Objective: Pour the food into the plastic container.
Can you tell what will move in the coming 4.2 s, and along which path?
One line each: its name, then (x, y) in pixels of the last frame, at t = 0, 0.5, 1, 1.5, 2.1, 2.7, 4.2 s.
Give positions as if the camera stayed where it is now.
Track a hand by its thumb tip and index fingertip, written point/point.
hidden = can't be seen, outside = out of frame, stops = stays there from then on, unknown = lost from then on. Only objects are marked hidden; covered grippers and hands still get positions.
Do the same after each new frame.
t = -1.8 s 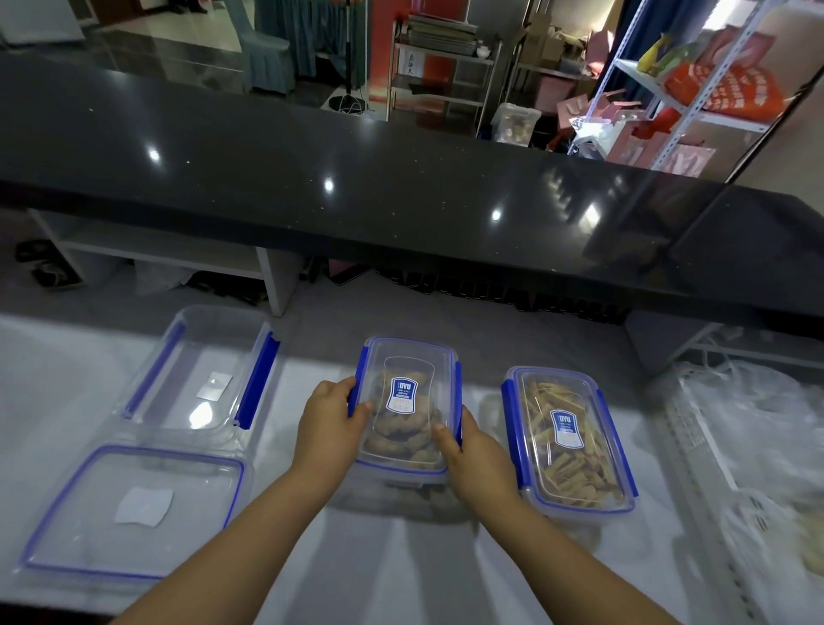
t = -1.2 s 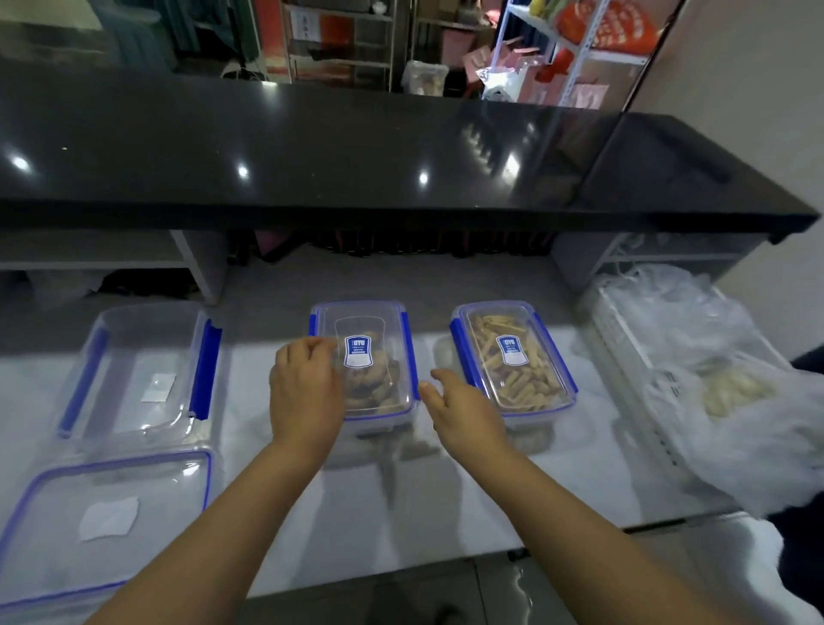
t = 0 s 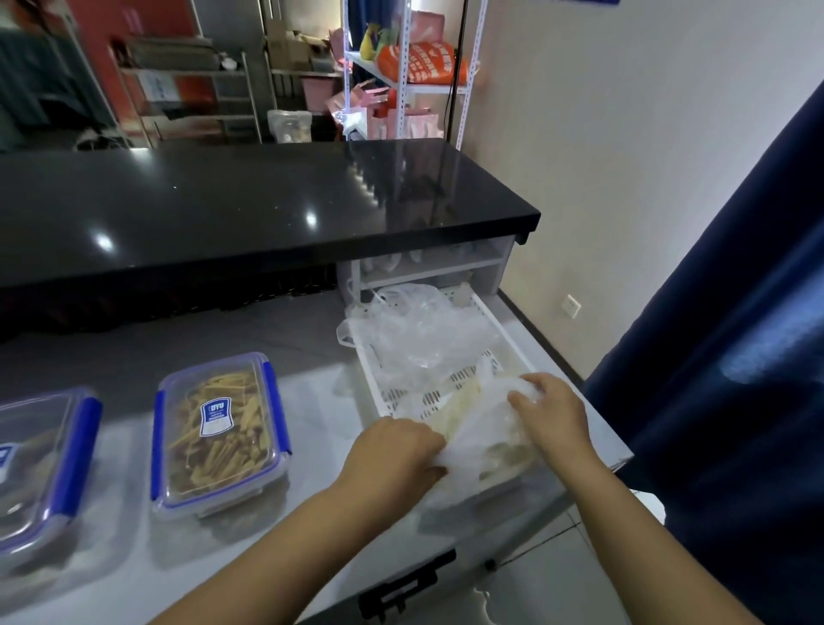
translucent white plastic bag: (483, 432) (402, 379) outside hidden outside outside outside
pale yellow food chunks: (487, 445) (420, 431) outside outside outside outside outside
left hand: (439, 459)/(428, 451) (393, 340)/(382, 342) outside unknown
right hand: (514, 388)/(524, 373) (439, 286)/(434, 287) outside outside outside outside outside

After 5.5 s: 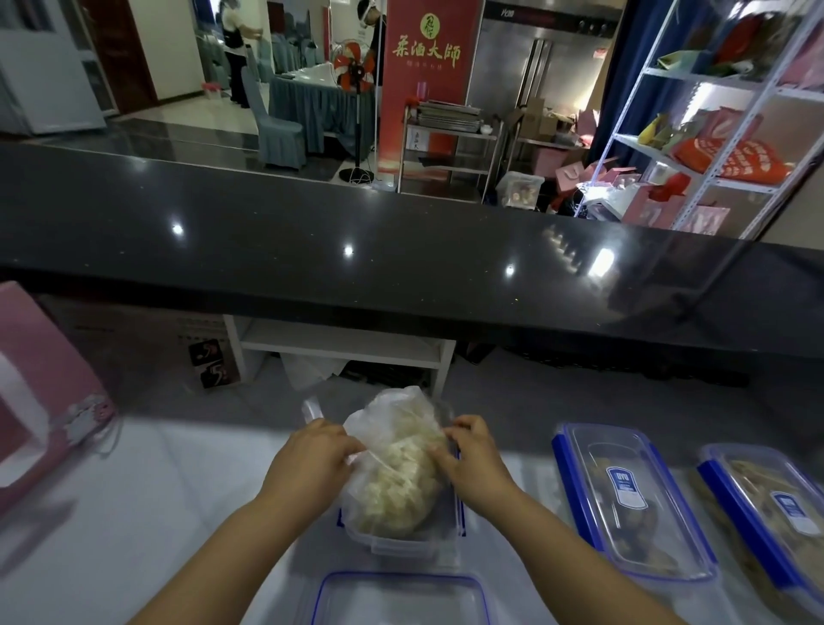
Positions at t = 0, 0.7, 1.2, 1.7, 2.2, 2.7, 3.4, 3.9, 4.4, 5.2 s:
left hand: (356, 450)/(369, 442) (313, 431)/(327, 444) (323, 434)/(333, 443) (353, 423)/(369, 446) (360, 396)/(375, 392) (400, 409)/(409, 386) (390, 398)/(401, 399) (382, 401)/(370, 375) (412, 454)/(419, 412) (407, 462)/(425, 394)
right hand: (431, 441)/(437, 430) (439, 432)/(431, 426) (457, 409)/(455, 416) (477, 369)/(472, 375) (457, 373)/(457, 370) (397, 439)/(394, 421) (433, 371)/(421, 352) (417, 450)/(403, 415) (432, 405)/(412, 403) (437, 451)/(428, 446)

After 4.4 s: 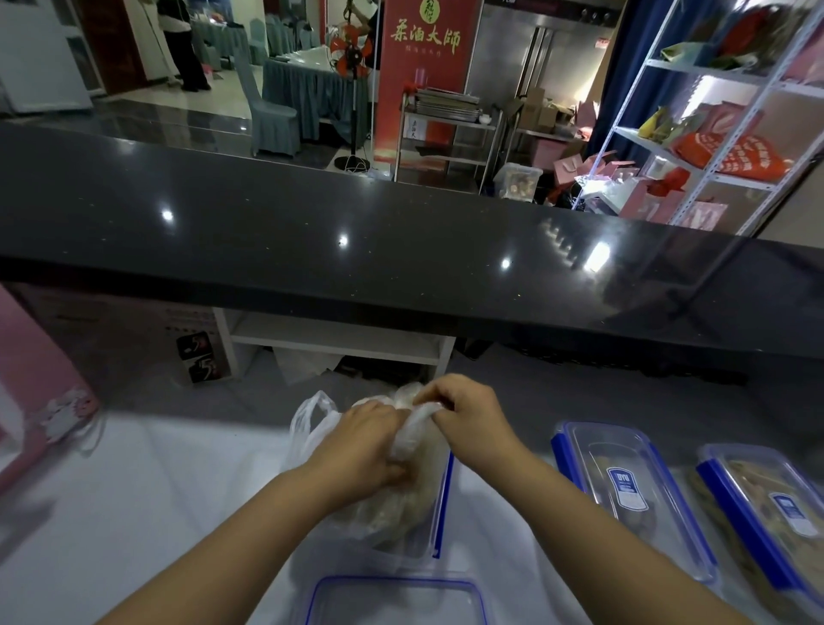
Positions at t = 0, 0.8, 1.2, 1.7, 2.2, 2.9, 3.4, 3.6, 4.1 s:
translucent white plastic bag: (393, 470) (398, 478) (397, 477) (385, 455) (380, 478) (393, 478) (409, 474) (409, 462) (392, 460)
left hand: (414, 456)/(421, 412) (408, 463)/(428, 394) (404, 448)/(421, 429) (397, 401)/(404, 402) (412, 476)/(420, 358) (405, 429)/(415, 421) (407, 502)/(434, 397) (403, 485)/(428, 388) (404, 484)/(415, 403)
right hand: (435, 405)/(415, 403) (439, 452)/(430, 448) (444, 440)/(437, 446) (451, 392)/(443, 396) (430, 412)/(442, 367) (408, 457)/(414, 442) (432, 430)/(439, 434) (440, 420)/(439, 421) (430, 455)/(409, 437)

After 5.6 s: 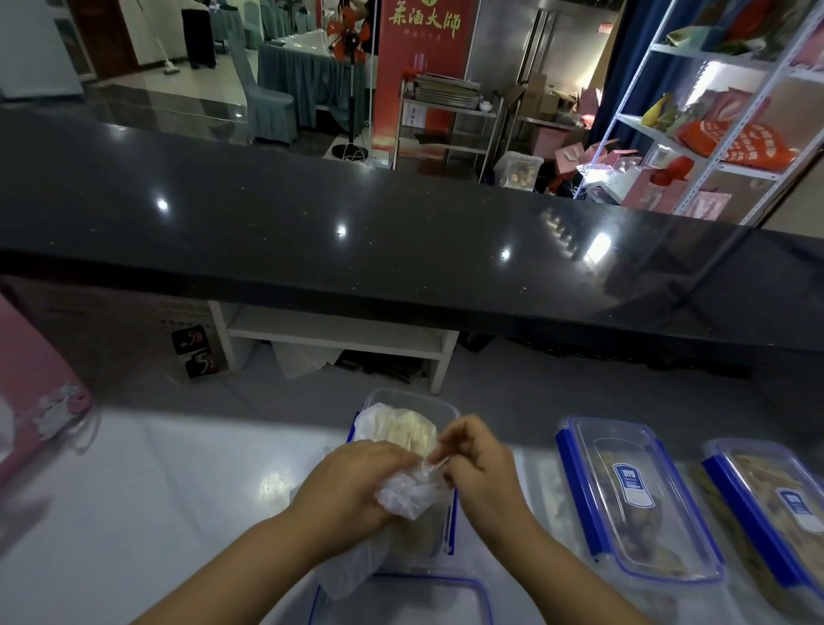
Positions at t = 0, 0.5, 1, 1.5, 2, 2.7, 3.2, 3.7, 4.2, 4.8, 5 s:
translucent white plastic bag: (393, 496) (396, 489) (394, 475) (408, 474) (404, 470) (383, 469) (393, 454) (380, 475) (398, 448) (371, 495) (370, 493)
pale yellow food chunks: (407, 470) (405, 463) (407, 476) (409, 487) (406, 457) (407, 466) (413, 475) (406, 487) (411, 478) (405, 477) (405, 471)
left hand: (415, 501)/(427, 464) (399, 499)/(407, 480) (410, 467)/(401, 459) (422, 500)/(433, 426) (399, 454)/(398, 469) (385, 362)/(407, 369) (438, 494)/(441, 382) (386, 420)/(394, 430) (391, 368)/(402, 368) (383, 440)/(408, 427) (382, 439)/(406, 400)
right hand: (450, 461)/(439, 449) (417, 434)/(431, 450) (421, 417)/(434, 431) (435, 425)/(446, 442) (469, 400)/(465, 393) (462, 388)/(446, 381) (442, 396)/(429, 399) (429, 464)/(428, 446) (457, 384)/(451, 392) (406, 506)/(401, 493) (408, 488)/(401, 481)

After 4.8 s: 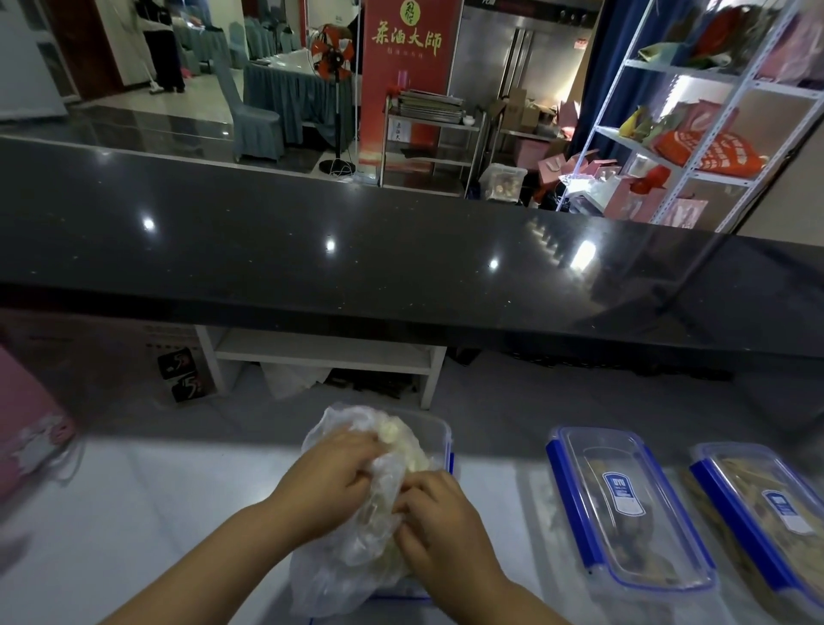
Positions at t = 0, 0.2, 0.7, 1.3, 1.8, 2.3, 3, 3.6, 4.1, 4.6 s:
translucent white plastic bag: (360, 515) (360, 513) (359, 510) (362, 490) (365, 497) (375, 483) (378, 443) (464, 434) (400, 491) (367, 462)
left hand: (372, 458)/(397, 444) (371, 457)/(394, 417) (388, 458)/(409, 436) (392, 484)/(398, 490) (375, 487)/(375, 485) (381, 477)/(387, 426) (384, 384)/(385, 352) (334, 462)/(330, 429) (330, 501)/(345, 485) (330, 495)/(342, 481)
right hand: (397, 525)/(391, 512) (398, 507)/(391, 499) (405, 499)/(394, 491) (393, 487)/(387, 483) (402, 458)/(387, 440) (401, 475)/(400, 433) (361, 482)/(406, 355) (483, 417)/(454, 394) (402, 549)/(399, 529) (388, 539)/(376, 515)

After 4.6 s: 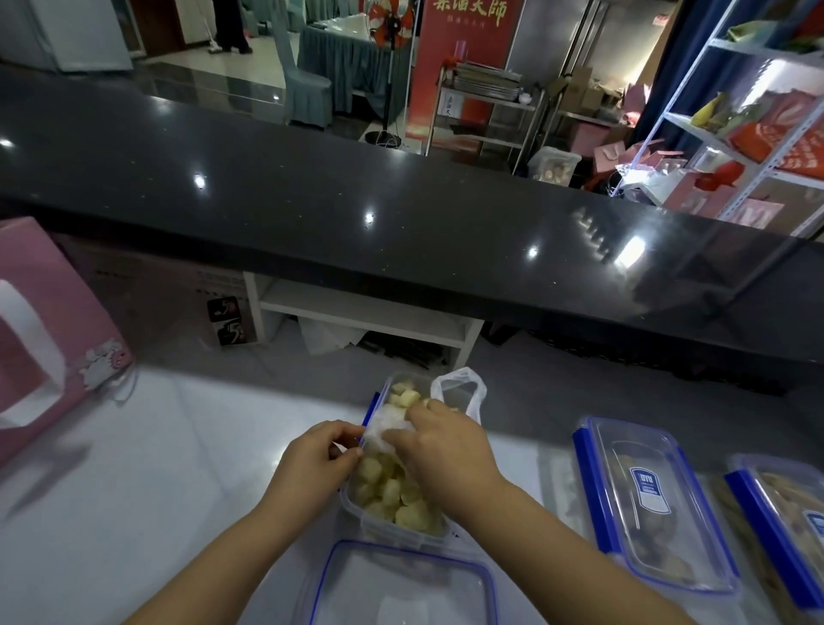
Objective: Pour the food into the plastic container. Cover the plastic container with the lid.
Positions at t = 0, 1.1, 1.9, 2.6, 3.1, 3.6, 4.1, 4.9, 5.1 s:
translucent white plastic bag: (399, 423) (435, 495) outside outside outside outside hidden hidden hidden
clear lid with blue rim: (404, 593) (404, 593) (404, 593) (404, 593) (404, 593) (404, 593) (404, 594) (454, 393) (438, 408)
left hand: (359, 449)/(372, 438) (367, 450)/(376, 440) (778, 553)/(762, 522) outside outside (602, 580)/(610, 573) outside/(332, 607) (389, 382)/(408, 396) (437, 400)/(436, 401)
right hand: (410, 500)/(401, 475) (436, 520)/(423, 505) outside outside outside outside outside (601, 485)/(583, 444) (527, 507)/(526, 476)

